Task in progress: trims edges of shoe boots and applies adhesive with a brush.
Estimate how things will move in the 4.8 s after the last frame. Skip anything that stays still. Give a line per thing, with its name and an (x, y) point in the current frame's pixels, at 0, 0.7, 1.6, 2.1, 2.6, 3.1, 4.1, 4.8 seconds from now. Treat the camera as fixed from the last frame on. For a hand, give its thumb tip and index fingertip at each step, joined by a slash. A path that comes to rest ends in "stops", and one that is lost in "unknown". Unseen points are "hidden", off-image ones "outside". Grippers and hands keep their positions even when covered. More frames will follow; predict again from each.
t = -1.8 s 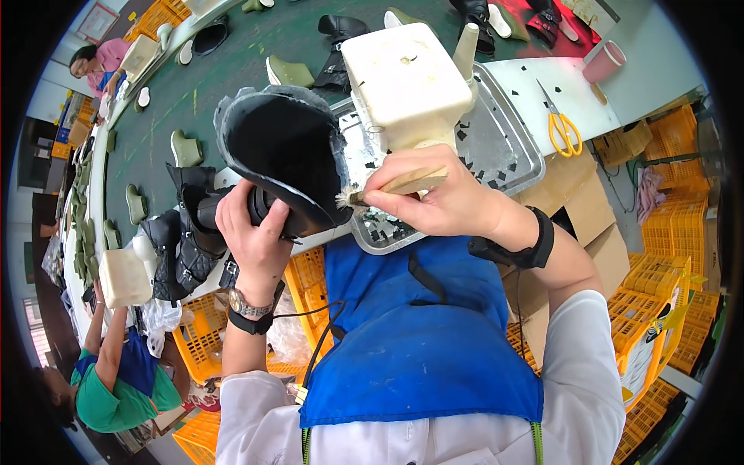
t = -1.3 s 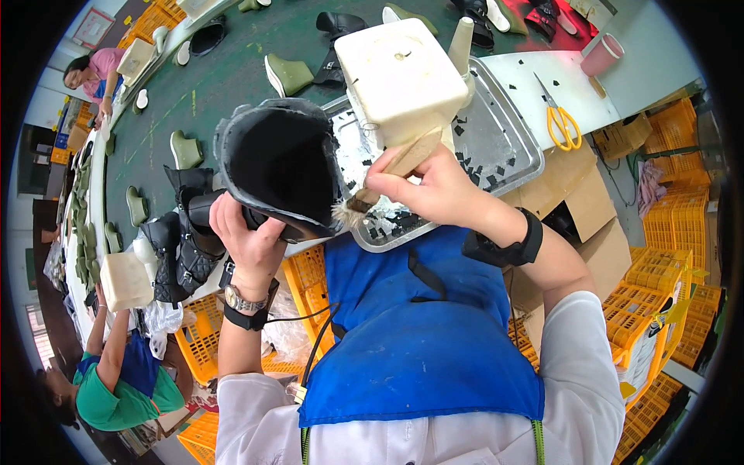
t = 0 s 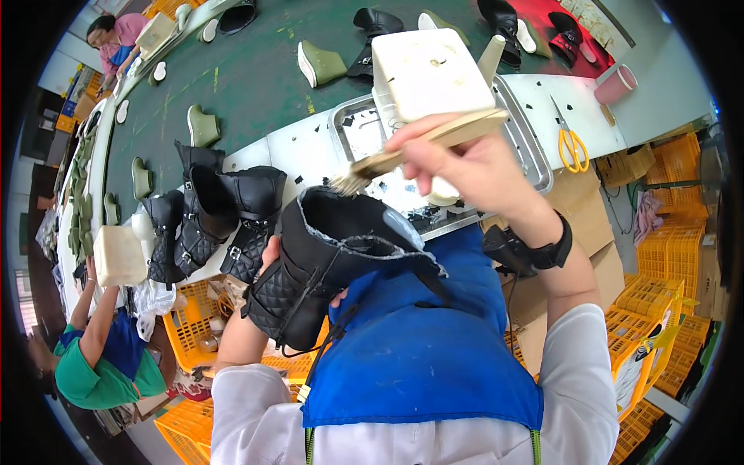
black buckled boot upper: (325, 262) (327, 266) (215, 59) (265, 79) (307, 64) stops
black buckled boot upper: (251, 219) (251, 219) (251, 219) (251, 219) (251, 219) (265, 197) (326, 237) (357, 242)
wooden glue brush: (418, 145) (422, 176) (536, 153) (477, 211) (528, 198) (515, 193) (488, 161) (445, 158)
left hand: (258, 235)/(343, 241) (236, 254)/(316, 240) (205, 41)/(222, 49) (275, 88)/(275, 65) (244, 109)/(225, 46) (293, 211)/(241, 184) (291, 287)/(299, 225) (313, 285)/(343, 231)
right hand: (411, 136)/(394, 141) (407, 182)/(407, 188) (531, 143)/(513, 143) (468, 213)/(460, 208) (514, 193)/(505, 182) (517, 189)/(505, 179) (476, 162)/(476, 165) (417, 172)/(417, 166)

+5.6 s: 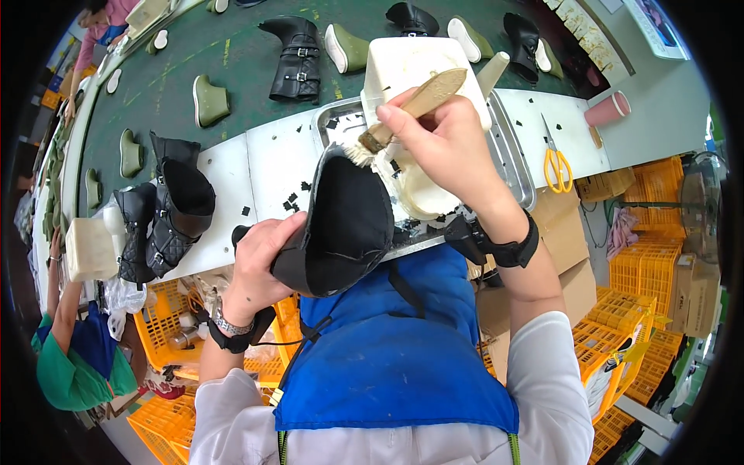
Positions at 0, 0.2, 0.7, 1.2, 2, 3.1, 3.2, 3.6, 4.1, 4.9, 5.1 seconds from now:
black buckled boot upper: (325, 227) (314, 209) (292, 185) (291, 187) (282, 167) (321, 267) (328, 269) (341, 271) (340, 268) (344, 264) (337, 252)
wooden glue brush: (407, 114) (401, 125) (397, 144) (390, 157) (380, 191) (471, 189) (478, 177) (354, 178) (375, 177) (390, 172) (389, 152)
left hand: (316, 264)/(304, 215) (305, 249)/(285, 204) (288, 222)/(268, 181) (284, 224)/(264, 183) (268, 210)/(266, 173) (277, 236)/(340, 226) (289, 242)/(352, 233) (311, 237)/(370, 235) (289, 240)/(347, 240) (273, 234)/(348, 238) (258, 229)/(339, 233)
right hand: (382, 116)/(386, 120) (380, 126)/(383, 129) (379, 140)/(379, 145) (372, 153)/(374, 152) (367, 187)/(367, 187) (463, 186)/(465, 187) (468, 172)/(467, 180) (336, 185)/(335, 179) (360, 191)/(372, 188) (372, 177)/(377, 179) (374, 150)/(372, 150)

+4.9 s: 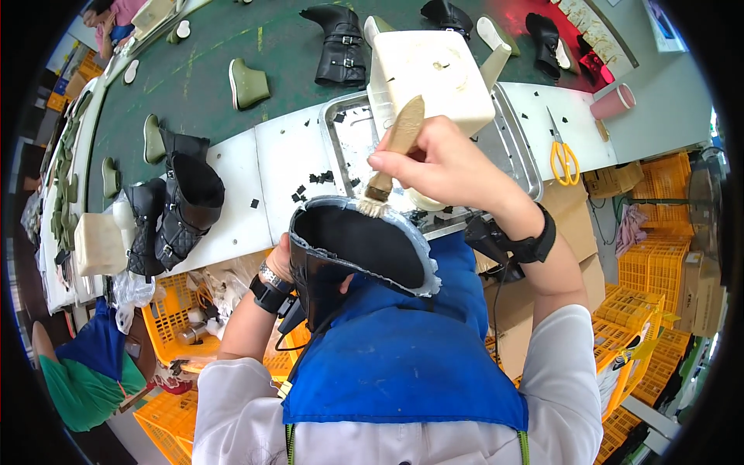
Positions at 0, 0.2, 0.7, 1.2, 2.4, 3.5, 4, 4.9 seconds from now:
black buckled boot upper: (351, 253) (344, 241) (210, 73) (199, 79) (251, 74) stops
wooden glue brush: (393, 153) (391, 135) (583, 153) (580, 177) (459, 172) (447, 158) stops
cardboard box flap: hidden hidden hidden (530, 226) (530, 226) (564, 212) (552, 201) (536, 201)
left hand: (281, 223)/(355, 228) (266, 218)/(345, 223) (200, 62)/(199, 50) (216, 68)/(185, 74) (419, 308)/(416, 306) (491, 244)/(499, 241) (484, 250)/(494, 246) (477, 256)/(492, 248)
right hand: (377, 163)/(382, 166) (378, 136)/(377, 138) (594, 145)/(582, 146) (586, 173)/(577, 176) (442, 162)/(452, 159) (496, 274)/(493, 279) (485, 260)/(481, 268) (494, 248)/(494, 260)

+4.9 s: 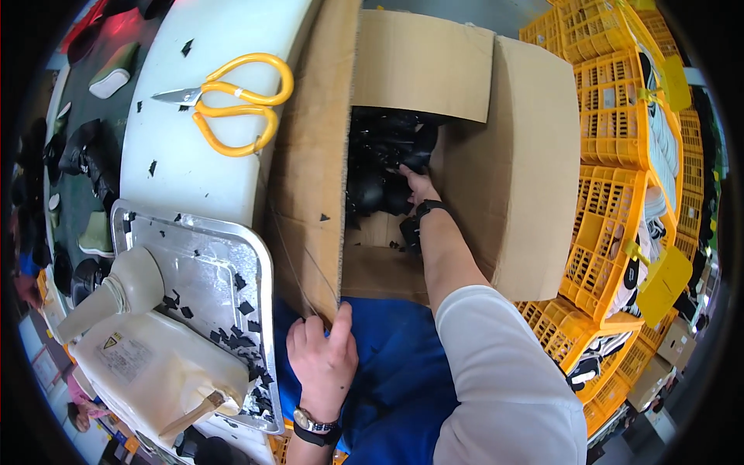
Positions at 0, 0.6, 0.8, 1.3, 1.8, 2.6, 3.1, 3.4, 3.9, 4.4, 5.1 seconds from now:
yellow-handled scissors: (228, 101) (228, 101) (228, 101) (228, 101) (228, 101) (228, 101) (228, 101) (220, 94) (502, 185) (516, 382) (505, 393)
pair of black quilted boot uppers: (389, 169) (429, 195) (480, 232) (463, 405) (439, 412) (374, 440) (375, 382) (370, 376) (391, 381) (405, 380) (408, 373)
cardboard box flap: (314, 169) (321, 164) (333, 184) (340, 171) stops
left hand: (342, 331)/(343, 306) (353, 306)/(357, 286) (368, 331)/(370, 294) (425, 402)/(440, 389) (358, 349)/(314, 309) (393, 451)/(370, 442) (367, 392)/(351, 386) (370, 390)/(339, 375) (360, 378)/(333, 380) (362, 381)/(353, 403) (368, 377)/(362, 392)
right hand: (401, 165)/(420, 163) (444, 206)/(458, 216) (503, 248)/(510, 258) (504, 408)/(505, 416) (526, 464)/outside (443, 418)/(411, 383) (202, 224)/(185, 221) (241, 83)/(229, 65) (472, 220)/(467, 143) (497, 404)/(501, 365) (486, 413)/(481, 389)

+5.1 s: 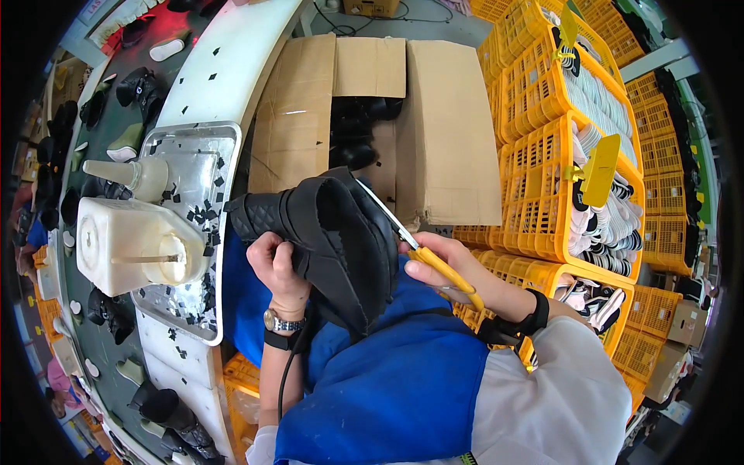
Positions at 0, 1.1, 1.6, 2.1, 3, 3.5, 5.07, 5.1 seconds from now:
yellow-handled scissors: (425, 253) (446, 221) (436, 260) (432, 257) (447, 240) (388, 107) (226, 76) (226, 76)
pair of black quilted boot uppers: (329, 238) (332, 237) (331, 219) (333, 220) (336, 223) (176, 312) (162, 371) (162, 371)
left hand: (296, 245)/(285, 240) (312, 239)/(297, 228) (311, 235)/(318, 214) unknown
right hand: (405, 269)/(400, 254) (428, 232)/(423, 220) (418, 275)/(412, 259) (412, 265)/(414, 262) (431, 237)/(425, 242) (380, 120)/(374, 95) (356, 163)/(358, 152) (354, 161)/(355, 151)

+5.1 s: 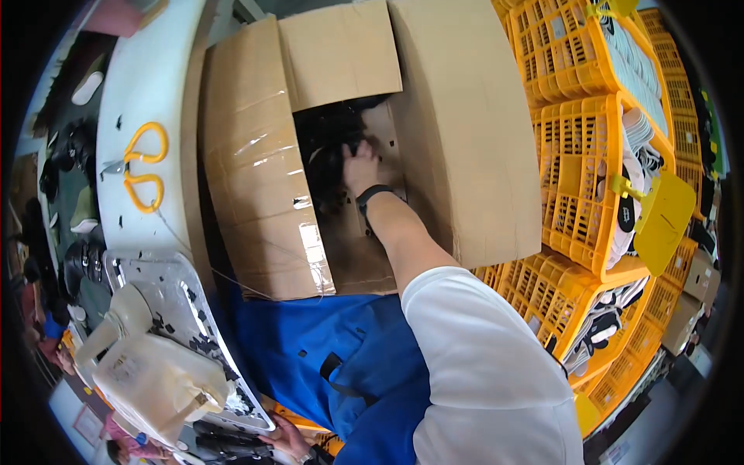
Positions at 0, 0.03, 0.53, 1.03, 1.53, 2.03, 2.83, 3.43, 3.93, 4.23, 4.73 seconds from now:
pair of black quilted boot uppers: hidden hidden (329, 185) (328, 185) (333, 184) (329, 164) (461, 149) (449, 321) (424, 333) (364, 302) (350, 355)
left hand: (259, 436)/(263, 417) (260, 437)/(264, 419) (254, 441)/(261, 425) (260, 442)/(263, 426) (258, 438)/(265, 420) (258, 437)/(263, 419) (324, 429)/(305, 432) (391, 426)/(407, 420) (365, 411)/(390, 396) (348, 410)/(329, 391) (345, 405)/(338, 376)
right hand: (348, 166)/(348, 150) (345, 166)/(344, 150) (328, 185)/(343, 199) (304, 225)/(307, 213) (363, 218)/(357, 209) (338, 166)/(334, 160) (550, 224)/(534, 226) (500, 315)/(489, 331) (446, 356)/(455, 383) (440, 319)/(443, 339) (178, 231)/(179, 212)

